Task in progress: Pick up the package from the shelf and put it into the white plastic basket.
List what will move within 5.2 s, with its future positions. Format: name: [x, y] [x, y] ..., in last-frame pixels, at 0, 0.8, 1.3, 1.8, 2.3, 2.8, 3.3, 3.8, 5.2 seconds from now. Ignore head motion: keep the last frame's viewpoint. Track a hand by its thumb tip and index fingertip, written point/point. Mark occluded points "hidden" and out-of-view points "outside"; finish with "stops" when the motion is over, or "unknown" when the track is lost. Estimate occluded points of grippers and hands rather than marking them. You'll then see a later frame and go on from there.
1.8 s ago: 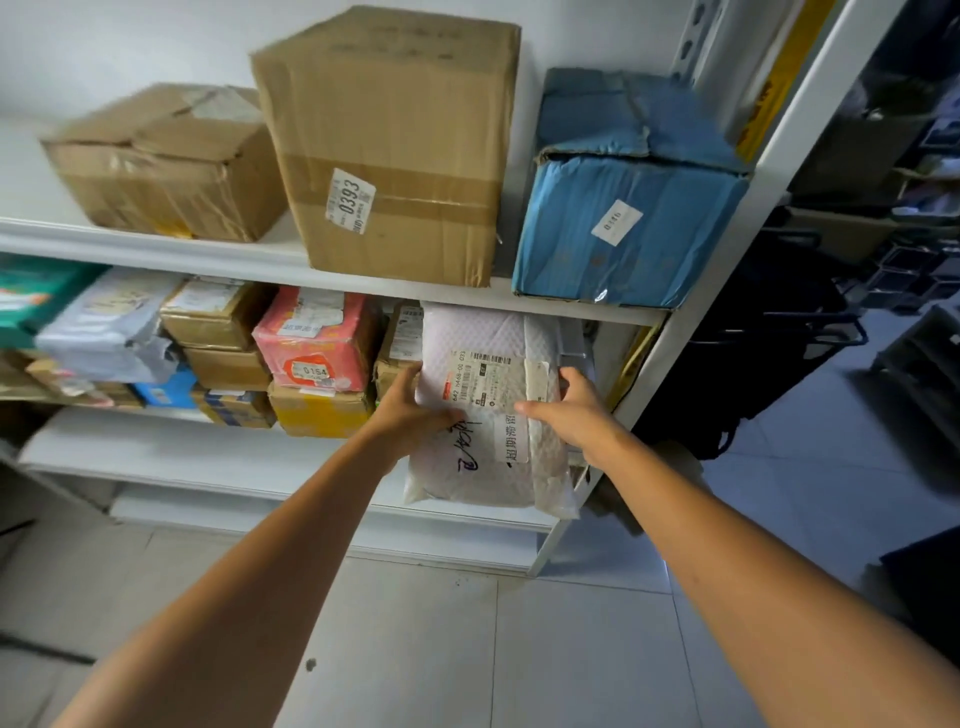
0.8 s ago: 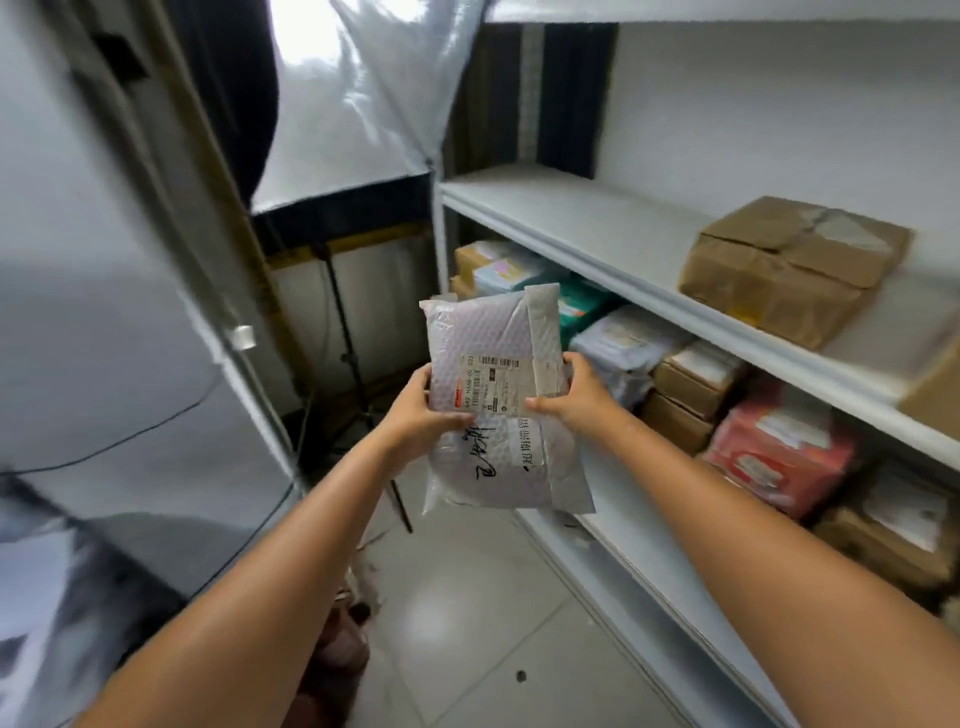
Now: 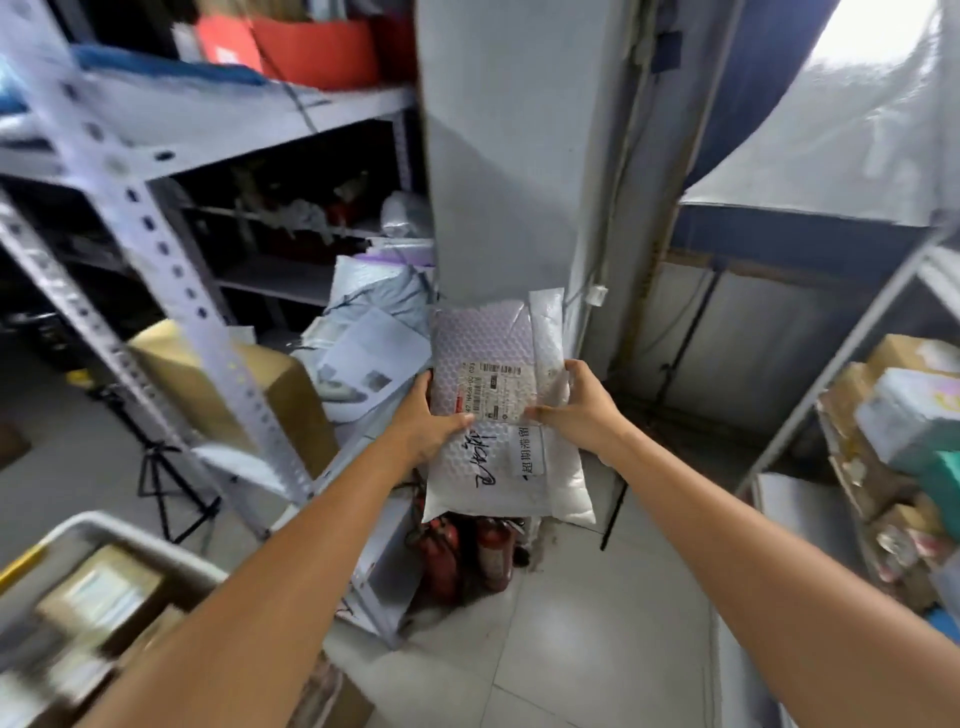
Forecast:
white bubble mailer: [499, 410] [118, 631] outside outside outside outside outside outside hidden
left hand: [480, 415]/[437, 371] [104, 643]/[47, 610] outside outside outside outside outside outside [552, 379]/[557, 360]
right hand: [518, 410]/[558, 363] [189, 600]/[214, 521] [14, 648]/[20, 585] outside [4, 673]/[10, 635] [24, 698]/[29, 662] [10, 675]/[26, 647] outside/[2, 537] [652, 420]/[675, 410]

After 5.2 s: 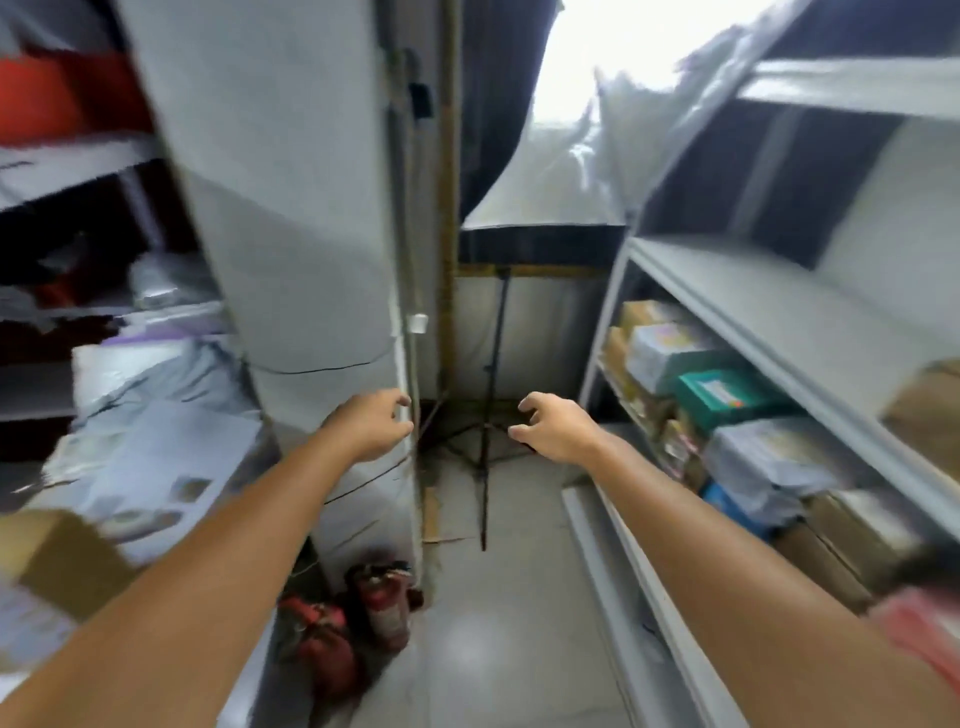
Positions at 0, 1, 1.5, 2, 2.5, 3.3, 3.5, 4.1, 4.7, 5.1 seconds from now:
brown paper package tied with straps: hidden outside outside outside outside outside outside outside [625, 502] [514, 424]
left hand: [411, 421]/[408, 400] outside outside outside outside outside outside outside [549, 520]/[562, 455] [453, 471]/[444, 408]
right hand: [510, 428]/[523, 412] outside outside outside outside outside outside outside [674, 570]/[698, 548] [554, 473]/[568, 448]

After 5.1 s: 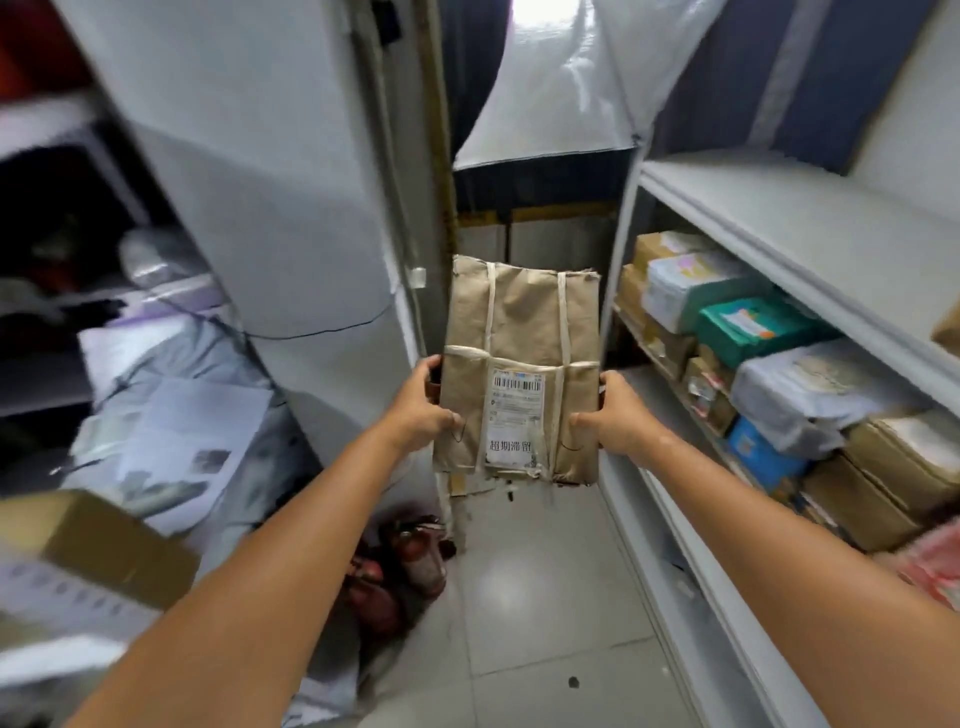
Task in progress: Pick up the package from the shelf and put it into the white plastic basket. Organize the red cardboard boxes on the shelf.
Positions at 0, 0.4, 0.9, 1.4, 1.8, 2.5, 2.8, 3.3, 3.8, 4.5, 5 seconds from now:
brown paper package tied with straps: [521, 372] [389, 422] [212, 644] outside outside outside outside outside outside outside outside
left hand: [462, 426]/[448, 362] [350, 501]/[296, 449] outside outside outside outside outside outside outside outside outside
right hand: [569, 422]/[583, 394] [464, 439]/[464, 406] [313, 650]/[306, 591] outside outside outside outside outside outside outside [93, 610]/[107, 558]

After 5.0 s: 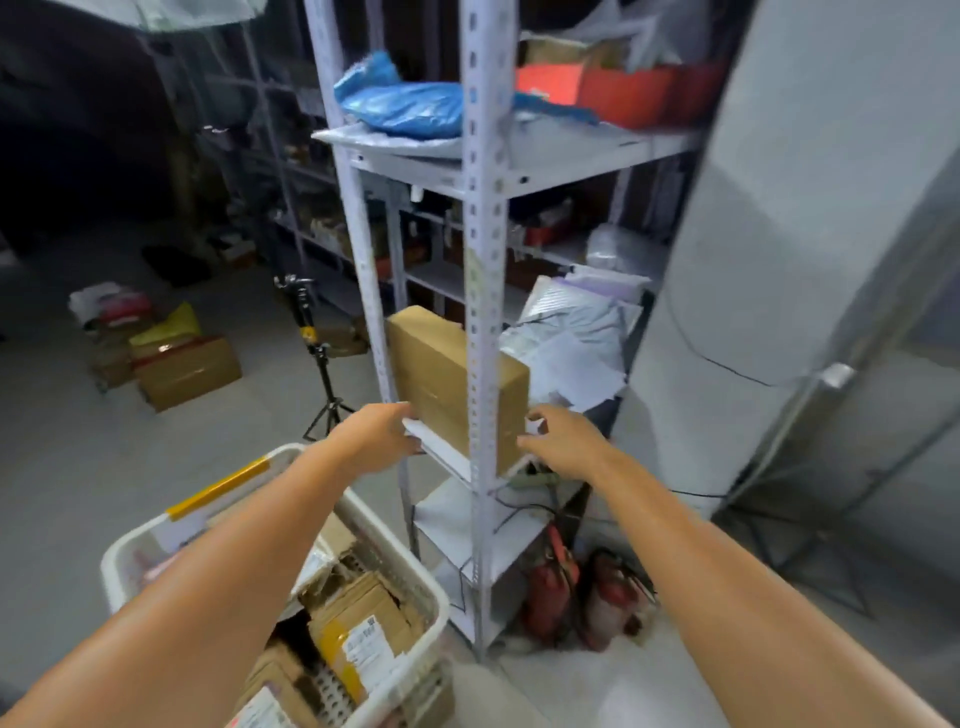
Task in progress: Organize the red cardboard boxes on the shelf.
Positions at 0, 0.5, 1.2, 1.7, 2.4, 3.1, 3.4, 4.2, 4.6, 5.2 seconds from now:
left hand: [417, 439]/[418, 417] [741, 472]/[743, 448] outside unknown
right hand: [518, 438]/[528, 416] [899, 546]/[920, 532] outside unknown

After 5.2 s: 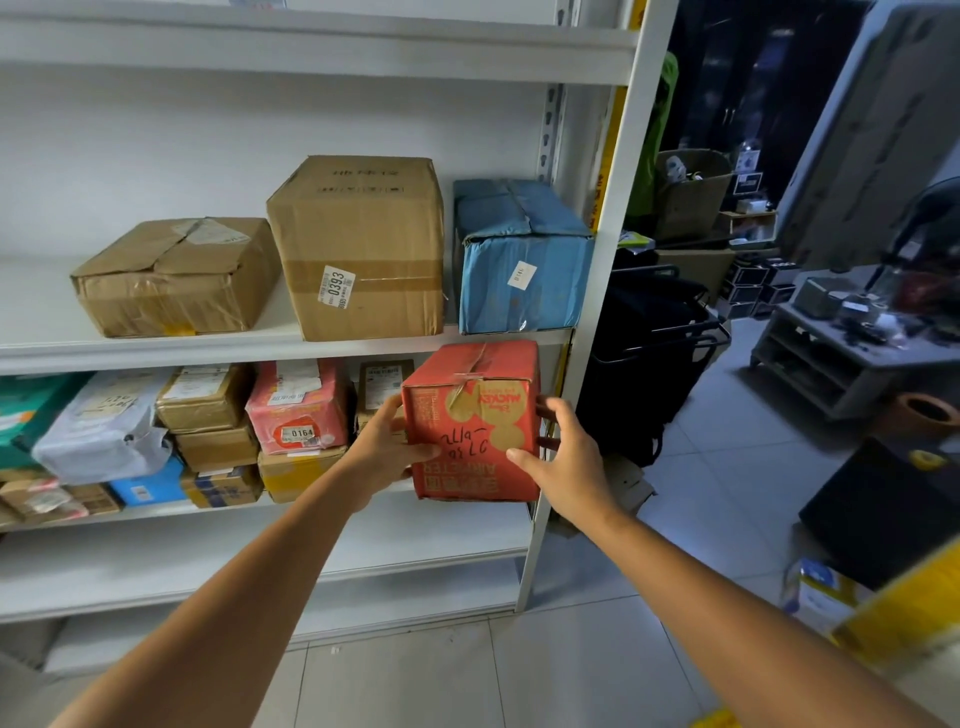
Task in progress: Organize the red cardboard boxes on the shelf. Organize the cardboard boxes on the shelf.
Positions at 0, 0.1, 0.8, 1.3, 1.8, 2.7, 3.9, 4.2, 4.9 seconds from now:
red cardboard box: [473, 419] [471, 417] [455, 432] [443, 447] [482, 428] [494, 408] stops
small brown cardboard box with white label: [381, 389] [381, 389] [381, 389] [381, 389] [381, 389] [381, 389] [381, 389] [386, 396] [396, 423]
left hand: [439, 454]/[425, 399] [435, 455]/[421, 401] [425, 458]/[410, 415] [410, 418]/[401, 423] [462, 444]/[445, 417] [474, 425]/[457, 408] [379, 431]/[353, 415] [383, 421]/[360, 417] [395, 445]/[372, 438]
right hand: [511, 453]/[537, 411] [504, 452]/[534, 408] [477, 439]/[502, 420] [485, 435]/[491, 439] [508, 435]/[522, 430] [517, 414]/[528, 406] [404, 404]/[421, 398] [396, 406]/[415, 397] [417, 437]/[424, 416]

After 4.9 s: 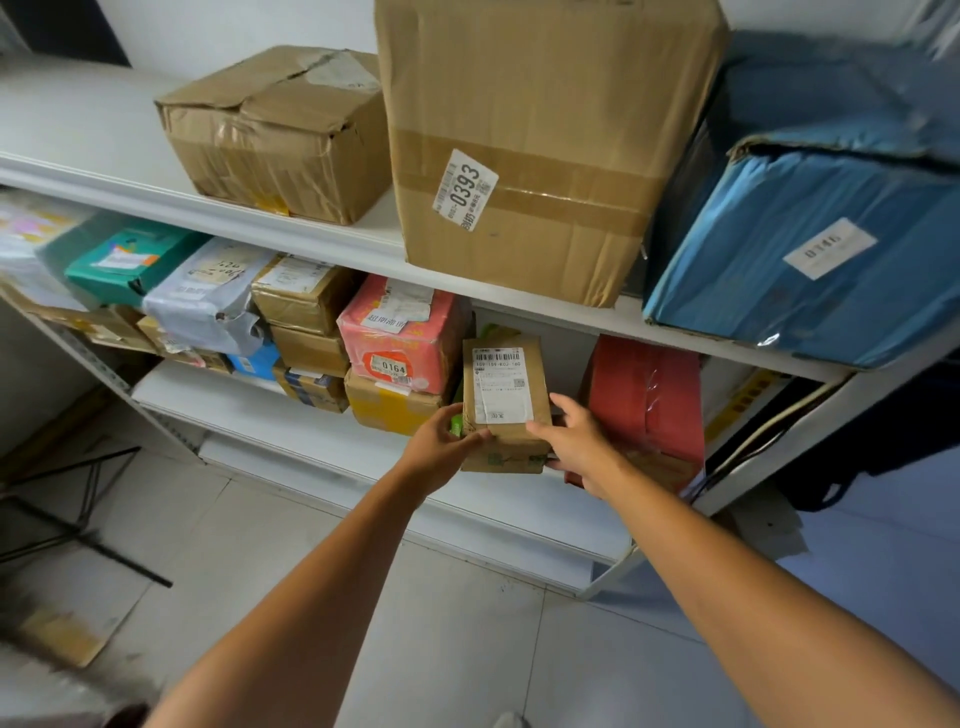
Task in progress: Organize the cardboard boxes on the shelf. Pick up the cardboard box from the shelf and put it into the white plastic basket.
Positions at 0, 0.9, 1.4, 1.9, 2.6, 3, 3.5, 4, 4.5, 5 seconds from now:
small brown cardboard box with white label: [504, 401] [483, 406] [485, 397] [443, 410] [419, 416] [478, 432] [610, 422] [672, 411] [671, 411] [660, 411]
left hand: [493, 433]/[469, 406] [454, 456]/[435, 387] [467, 450]/[438, 381] [421, 462]/[401, 387] [377, 479]/[387, 395] [443, 479]/[438, 412] [591, 446]/[565, 407] [661, 435]/[638, 395] [607, 450]/[597, 418] [442, 487]/[440, 462]
right hand: [526, 425]/[545, 395] [505, 445]/[543, 382] [526, 425]/[538, 368] [477, 455]/[507, 366] [444, 498]/[479, 408] [513, 438]/[539, 405] [633, 462]/[668, 411] [690, 442]/[717, 405] [692, 450]/[712, 414] [562, 477]/[577, 460]

